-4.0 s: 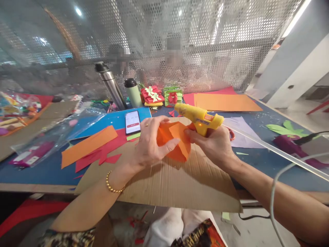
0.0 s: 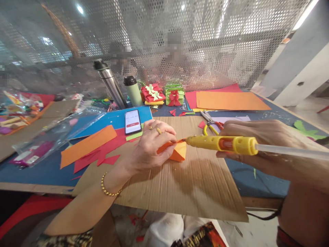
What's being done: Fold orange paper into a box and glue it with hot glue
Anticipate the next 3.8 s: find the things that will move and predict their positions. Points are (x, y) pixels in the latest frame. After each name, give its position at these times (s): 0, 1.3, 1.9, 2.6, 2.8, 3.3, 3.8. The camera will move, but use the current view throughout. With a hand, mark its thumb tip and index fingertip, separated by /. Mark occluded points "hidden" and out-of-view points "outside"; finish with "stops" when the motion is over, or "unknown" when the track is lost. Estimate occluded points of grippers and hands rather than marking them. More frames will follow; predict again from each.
folded orange paper box: (175, 150) (179, 148) (155, 150) stops
yellow hot glue gun: (224, 143) (225, 111) (217, 137) (203, 148) (201, 148) (205, 148) (204, 150)
left hand: (173, 141)/(174, 144) (172, 145)/(176, 147) (157, 139)/(157, 143) (159, 143)/(163, 136) (159, 140)/(161, 142) (160, 141)/(158, 147) (161, 140)/(159, 146)
right hand: (223, 154)/(232, 152) (203, 125)/(208, 122) (200, 148)/(207, 148) (196, 156)/(200, 155) (196, 153)/(199, 153) (202, 149)/(208, 153) (201, 152)/(209, 155)

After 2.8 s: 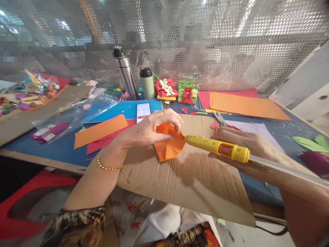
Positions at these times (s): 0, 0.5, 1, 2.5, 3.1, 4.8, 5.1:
left hand: (174, 134)/(176, 136) (175, 135)/(172, 140) (175, 134)/(173, 139) (178, 136)/(176, 140) stops
right hand: (211, 151)/(215, 152) (218, 148)/(224, 153) (218, 151)/(224, 156) (218, 151)/(226, 158) (221, 155)/(230, 160) unknown

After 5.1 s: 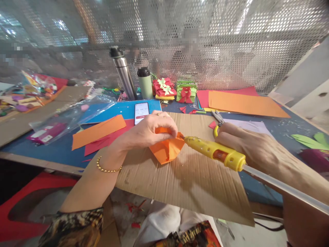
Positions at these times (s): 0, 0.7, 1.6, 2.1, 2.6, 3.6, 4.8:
folded orange paper box: (167, 148) (166, 148) (163, 149) (162, 147) (165, 145) (173, 144) (180, 138)
yellow hot glue gun: hidden (219, 151) (240, 118) (273, 112) (258, 125) (269, 141) (269, 141)
left hand: (176, 135)/(174, 139) (174, 134)/(172, 138) (174, 136)/(173, 138) (175, 134)/(180, 129) (176, 130)/(177, 132) (179, 128)/(180, 130) (182, 127)/(171, 130)

